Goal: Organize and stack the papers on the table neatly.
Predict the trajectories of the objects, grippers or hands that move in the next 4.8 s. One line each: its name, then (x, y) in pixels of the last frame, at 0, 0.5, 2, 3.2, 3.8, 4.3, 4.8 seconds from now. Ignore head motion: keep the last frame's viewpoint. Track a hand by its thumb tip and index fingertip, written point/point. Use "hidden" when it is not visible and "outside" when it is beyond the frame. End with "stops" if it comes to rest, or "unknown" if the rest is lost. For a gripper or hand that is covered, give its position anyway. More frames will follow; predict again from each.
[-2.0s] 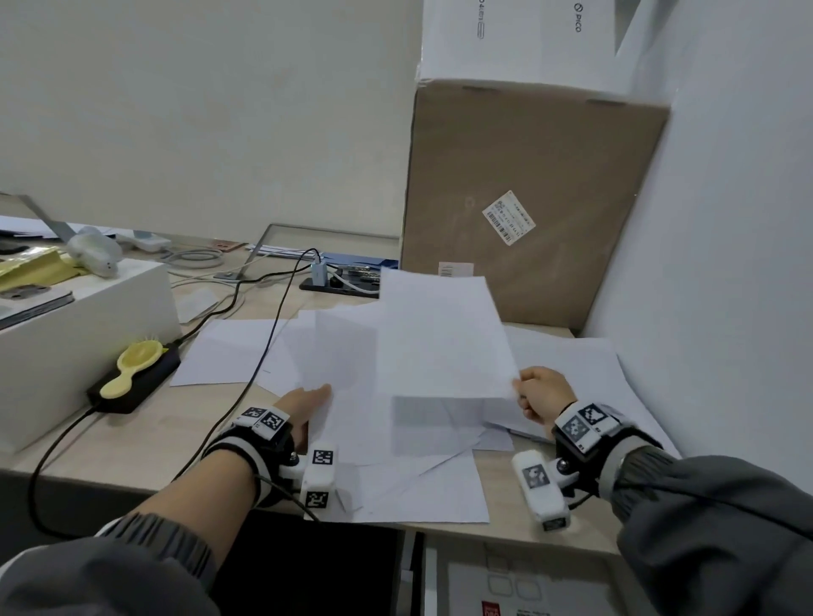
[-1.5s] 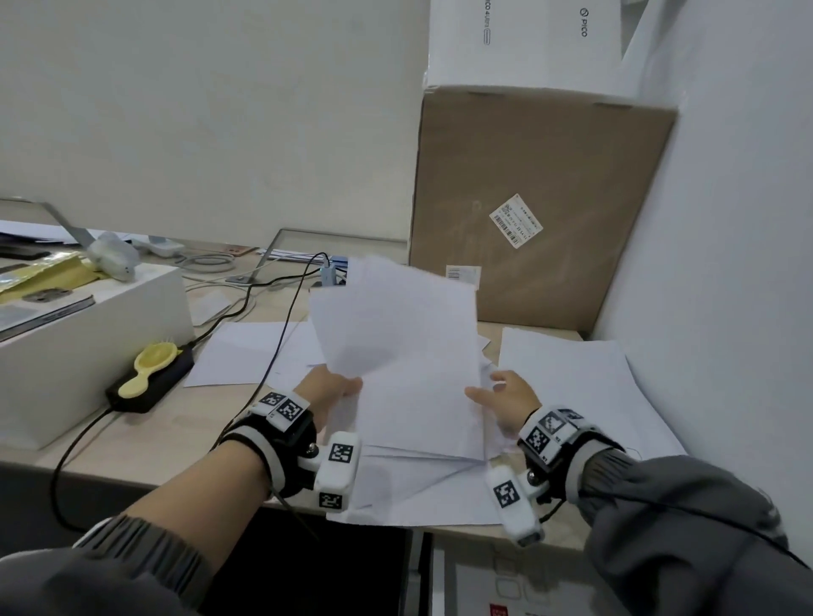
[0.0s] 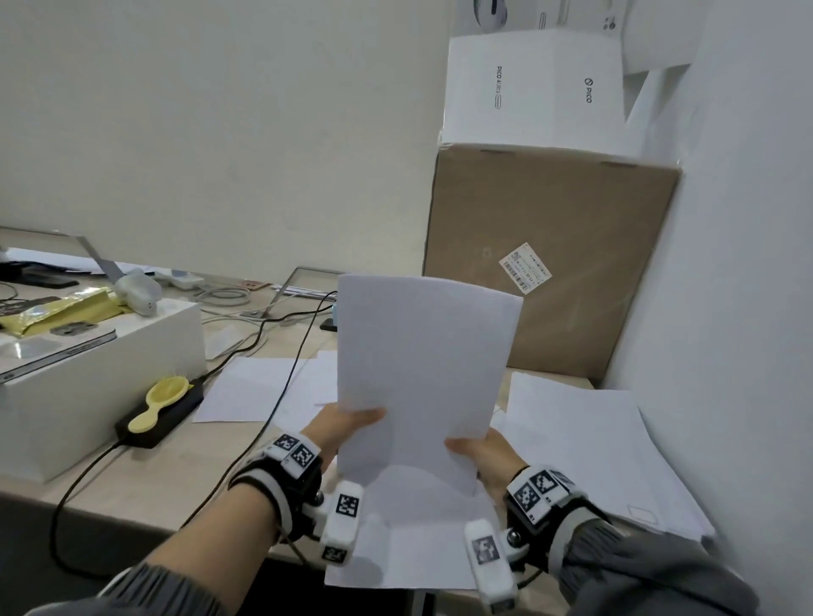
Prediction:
bunch of white paper sheets: (423, 378) (447, 372) hidden hidden hidden hidden hidden
bunch of white paper sheets: (409, 540) (409, 540) (453, 492) (396, 462) (383, 461) (386, 428) (419, 436)
left hand: (390, 416)/(383, 408) (416, 418)/(416, 417) (393, 479)/(387, 468) (356, 406)/(347, 406) (330, 415)/(319, 417) (335, 397)/(321, 392) (369, 411)/(356, 403)
right hand: (446, 446)/(443, 430) (528, 445)/(517, 439) (504, 476)/(518, 454) (509, 467)/(518, 427) (489, 450)/(492, 430) (457, 488)/(481, 445) (454, 491)/(487, 436)

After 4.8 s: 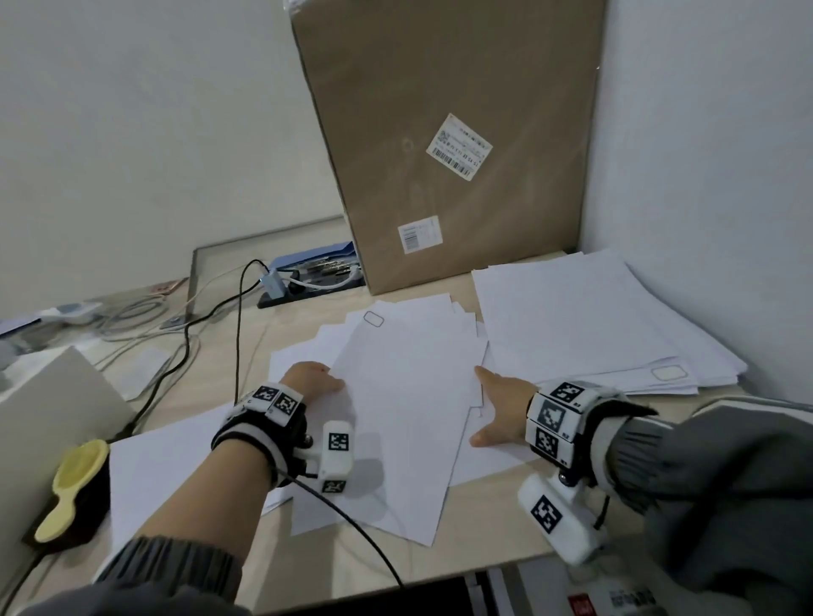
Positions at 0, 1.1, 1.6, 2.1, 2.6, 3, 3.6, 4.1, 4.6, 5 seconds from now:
bunch of white paper sheets: (396, 413) (380, 407) (362, 389) (383, 405) (383, 403) (385, 409) (395, 427) (391, 441) (373, 385) (312, 319)
left hand: (341, 385)/(324, 380) (310, 394)/(302, 404) (296, 396)/(300, 400) (315, 396)/(309, 402) (322, 394)/(320, 389) (332, 404)/(327, 407) (327, 442)/(316, 453) (277, 405)/(338, 431) (316, 444)/(321, 433) (257, 400)/(258, 384)
right hand: (463, 437)/(479, 361) (485, 358)/(494, 355) (484, 374)/(486, 364) (485, 357)/(486, 374) (492, 383)/(489, 358) (492, 375)/(487, 369) (557, 240)/(542, 253) (457, 410)/(428, 411) (479, 393)/(497, 367) (451, 343)/(476, 332)

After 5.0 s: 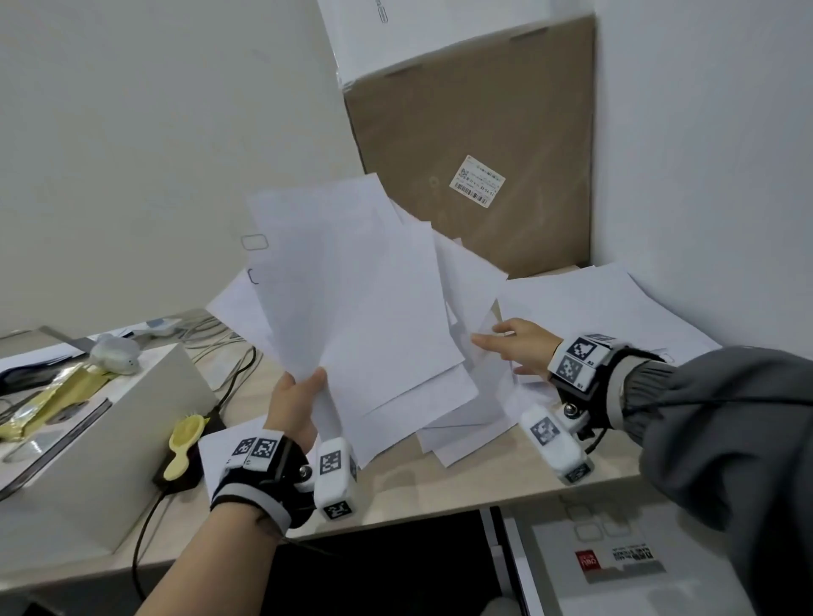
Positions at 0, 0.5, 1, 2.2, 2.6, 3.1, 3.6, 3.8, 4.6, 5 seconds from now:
bunch of white paper sheets: (362, 318) (390, 346) (400, 403) (394, 375) (388, 383) (405, 393) (421, 392) (413, 390) (394, 305) (384, 283)
left hand: (323, 377)/(321, 367) (337, 399)/(338, 384) (363, 420)/(371, 423) (355, 431)/(361, 418) (348, 437)/(352, 428) (376, 425)/(382, 419) (398, 424)/(403, 439) (382, 421)/(372, 432) (367, 320)/(362, 306) (342, 281)/(338, 275)
right hand: (470, 333)/(492, 328) (531, 308)/(532, 314) (539, 325)/(535, 323) (512, 363)/(527, 372) (559, 315)/(571, 322) (522, 334)/(515, 329) (435, 420)/(453, 460) (473, 395)/(483, 413) (436, 282)/(433, 272) (425, 247)/(431, 239)

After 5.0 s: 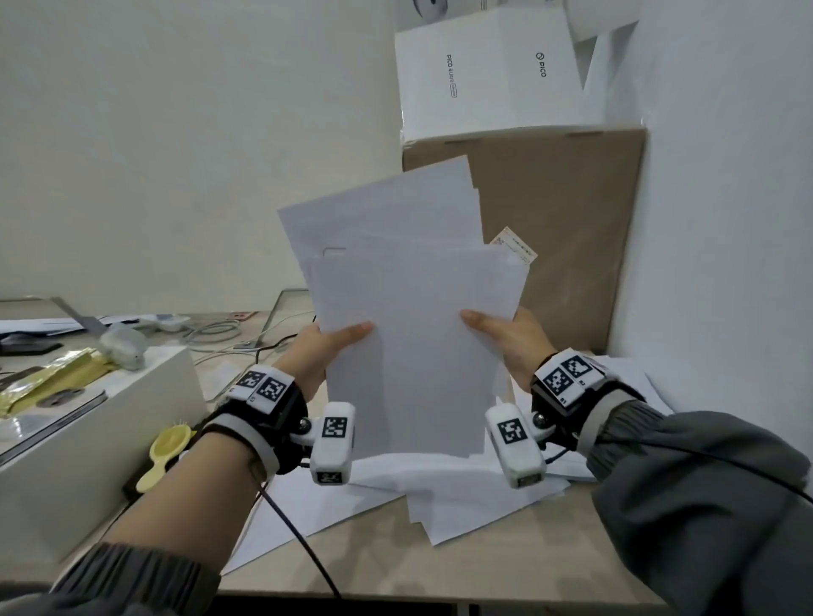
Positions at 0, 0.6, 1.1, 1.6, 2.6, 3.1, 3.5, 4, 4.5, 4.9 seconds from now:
bunch of white paper sheets: (409, 337) (403, 362) (422, 382) (528, 378) hidden hidden hidden hidden hidden hidden
bunch of white paper sheets: (375, 489) (375, 489) (375, 489) (375, 489) (419, 471) (415, 479) (404, 499) (405, 542) (396, 522) (393, 528)
left hand: (369, 327)/(365, 318) (368, 335)/(366, 322) (400, 409)/(392, 401) (449, 402)/(453, 403) (340, 470)/(313, 475) (361, 469)/(350, 459) unknown
right hand: (458, 312)/(465, 304) (447, 359)/(446, 349) (465, 445)/(456, 425) (609, 438)/(594, 434) (477, 496)/(483, 467) (479, 513)/(480, 468) (482, 514)/(482, 468) (452, 514)/(445, 490) (455, 523)/(450, 495) (479, 519)/(480, 489)

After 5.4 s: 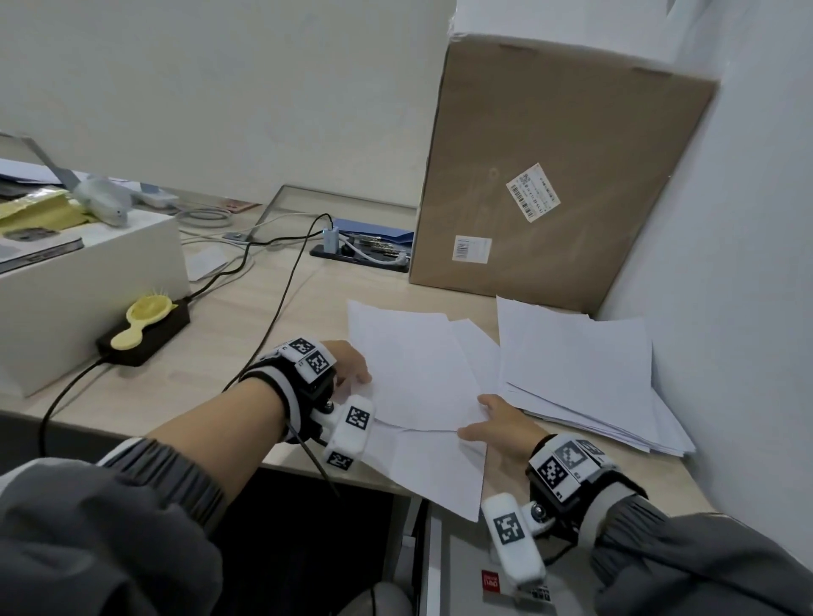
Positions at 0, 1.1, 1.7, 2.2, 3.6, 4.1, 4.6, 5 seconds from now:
bunch of white paper sheets: (419, 394) (365, 346) (398, 365) (397, 399) (423, 302) (423, 269) (444, 281) (586, 319)
left hand: (368, 376)/(354, 376) (308, 375)/(308, 369) (346, 395)/(343, 391) (355, 394)/(353, 395) (377, 292)/(358, 262) (366, 263)/(358, 251) (396, 305)/(403, 303) (502, 348)/(506, 343)
right hand: (457, 428)/(479, 394) (495, 361)/(510, 351) (523, 329)/(525, 332) (537, 281)/(520, 270) (470, 306)/(466, 293) (472, 292)/(470, 276) (485, 371)/(480, 364) (621, 399)/(614, 396)

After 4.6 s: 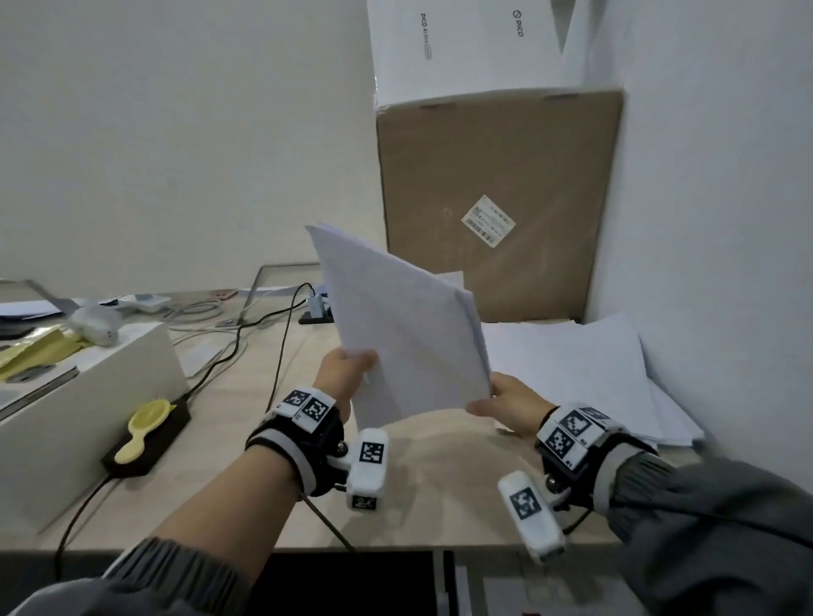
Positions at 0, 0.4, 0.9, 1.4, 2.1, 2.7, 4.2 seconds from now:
bunch of white paper sheets: (406, 330) (541, 335) (563, 373) hidden hidden hidden hidden
stack of white paper: (578, 375) (578, 375) (578, 375) (578, 372) (546, 522) (604, 607) (489, 357)
left hand: (373, 360)/(379, 357) (485, 377)/(489, 371) (519, 397)/(488, 392) (518, 414)/(505, 423) (453, 516)/(432, 497) (514, 534)/(495, 533) (399, 361)/(392, 345)
right hand: (471, 405)/(466, 398) (611, 401)/(606, 399) (601, 410)/(601, 394) (592, 424)/(592, 392) (616, 524)/(635, 479) (688, 539)/(695, 545) (567, 383)/(570, 358)

